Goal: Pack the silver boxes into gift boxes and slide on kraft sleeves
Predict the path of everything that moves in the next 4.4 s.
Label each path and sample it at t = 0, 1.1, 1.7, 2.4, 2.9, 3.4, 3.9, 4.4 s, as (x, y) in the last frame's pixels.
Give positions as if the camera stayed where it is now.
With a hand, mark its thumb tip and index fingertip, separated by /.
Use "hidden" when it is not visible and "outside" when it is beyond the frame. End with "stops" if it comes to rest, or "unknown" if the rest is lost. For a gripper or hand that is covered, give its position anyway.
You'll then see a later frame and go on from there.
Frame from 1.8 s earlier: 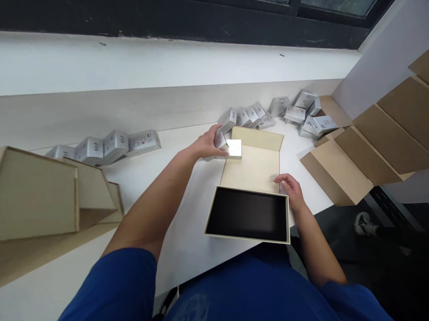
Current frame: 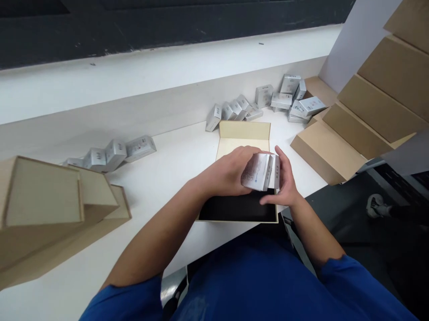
small silver box: (257, 172) (245, 184) (241, 204) (257, 209) stops
small silver box: (273, 172) (259, 184) (254, 205) hidden hidden hidden hidden hidden
small silver box: (213, 118) (213, 118) (213, 118) (213, 118) (213, 118) (208, 111) (203, 108) (212, 116)
left hand: (254, 190)/(264, 159) (251, 202)/(251, 164) (234, 221)/(241, 198) (237, 213)/(241, 187) (208, 142)/(201, 121) (210, 121)/(205, 116) (197, 98)/(184, 98) (213, 123)/(202, 111)
right hand: (260, 203)/(274, 150) (245, 204)/(255, 170) (292, 204)/(261, 171) (277, 169)/(266, 160) (274, 166)/(265, 163) (269, 166)/(263, 167) stops

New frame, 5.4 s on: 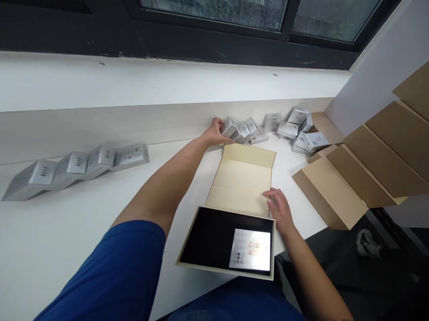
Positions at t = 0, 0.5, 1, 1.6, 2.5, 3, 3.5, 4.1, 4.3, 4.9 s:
small silver box: (227, 128) (209, 128) (155, 174) (197, 206) (182, 238) (183, 232) (209, 265) (216, 242) (217, 250) (219, 254)
small silver box: (234, 131) (219, 135) (183, 166) (218, 201) (206, 221) (202, 233) (225, 269) hidden hidden hidden
left hand: (233, 144)/(224, 124) (223, 136)/(207, 123) (181, 149)/(193, 155) (202, 206)/(221, 183) (207, 236)/(169, 210) (207, 247)/(191, 207) (215, 297)/(216, 242) (206, 266)/(223, 225) (225, 281)/(226, 227) (241, 266)/(221, 244)
right hand: (267, 200)/(264, 198) (267, 200)/(264, 198) (266, 217)/(284, 184) (205, 241)/(219, 158) (221, 190)/(182, 205) (216, 203)/(171, 213) (294, 175)/(276, 146) (269, 166)/(277, 155) (267, 167)/(274, 156) (270, 164)/(275, 154)

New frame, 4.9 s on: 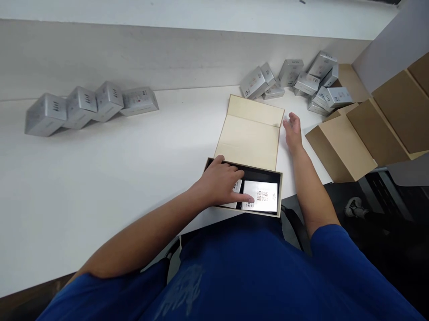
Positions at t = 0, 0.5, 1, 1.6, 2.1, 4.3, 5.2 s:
kraft gift box with black interior: (246, 166) (248, 166) (249, 167) (246, 169) (230, 193) outside outside
kraft gift box with black interior: (340, 149) (340, 149) (340, 149) (340, 149) (340, 149) (340, 149) (305, 144)
left hand: (254, 199)/(234, 186) (236, 202)/(235, 182) (240, 189)/(237, 181) (247, 178)/(238, 176) (220, 208)/(201, 167) (198, 218)/(198, 185) (219, 163)/(211, 132)
right hand: (283, 121)/(287, 113) (273, 117)/(277, 114) (276, 117)/(285, 124) (289, 118)/(296, 125) (315, 170)/(315, 162) (339, 186)/(379, 167) (306, 175)/(330, 151)

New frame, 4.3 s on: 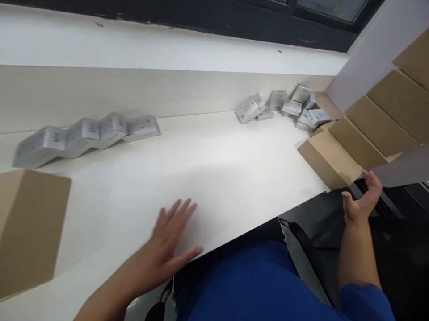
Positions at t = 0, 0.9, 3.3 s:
kraft gift box with black interior: (329, 160) (300, 156) (231, 147)
left hand: (205, 240)/(205, 203) (224, 179)/(215, 151) (223, 177)/(202, 147)
right hand: (338, 191)/(368, 170) (305, 185)/(323, 160) (256, 135)/(261, 128)

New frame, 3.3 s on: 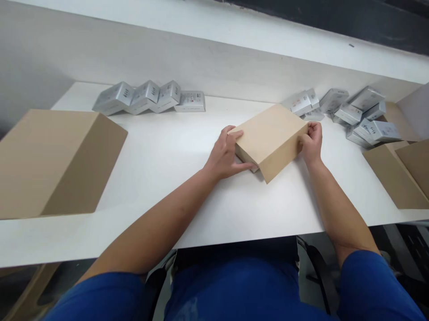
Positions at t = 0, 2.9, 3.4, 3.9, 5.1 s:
kraft gift box with black interior: (269, 141) (266, 159) stops
small silver box: (166, 96) (166, 96) (226, 93) hidden (208, 94)
left hand: (253, 170)/(241, 133) (211, 109)/(202, 100) (227, 106)/(216, 94) unknown
right hand: (298, 135)/(306, 129) (297, 128)/(286, 129) stops

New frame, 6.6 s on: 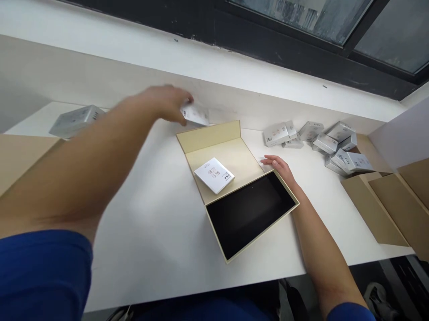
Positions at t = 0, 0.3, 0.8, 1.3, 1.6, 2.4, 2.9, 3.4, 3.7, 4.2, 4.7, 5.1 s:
small silver box: (214, 176) (214, 176) (214, 176) (214, 176) (214, 176) (214, 176) (214, 176) (230, 179) (230, 165) (254, 217) (244, 228) (214, 235)
small silver box: (195, 114) (209, 111) (206, 169) (192, 200) (188, 201) (190, 201) (221, 174) (231, 172) (230, 155) (252, 204) (245, 216) (219, 218)
left hand: (187, 130)/(193, 107) (193, 129)/(203, 93) (189, 175)/(208, 152) (223, 193)/(218, 153) (171, 223)/(195, 166) (189, 218)/(197, 191) (219, 194)/(221, 168) (226, 190)/(232, 170) (230, 178)/(228, 151) (252, 231)/(247, 200) (235, 236)/(250, 218) (189, 161)/(191, 143)
right hand: (271, 160)/(265, 158) (272, 161)/(265, 158) (272, 160)/(265, 158) (289, 155)/(266, 161) (286, 155)/(264, 161) (278, 156)/(265, 168) (277, 157)/(265, 165) (273, 157)/(265, 164) (279, 156)/(265, 164) (273, 159)/(264, 164) (270, 160)/(264, 164) (267, 163)/(264, 165)

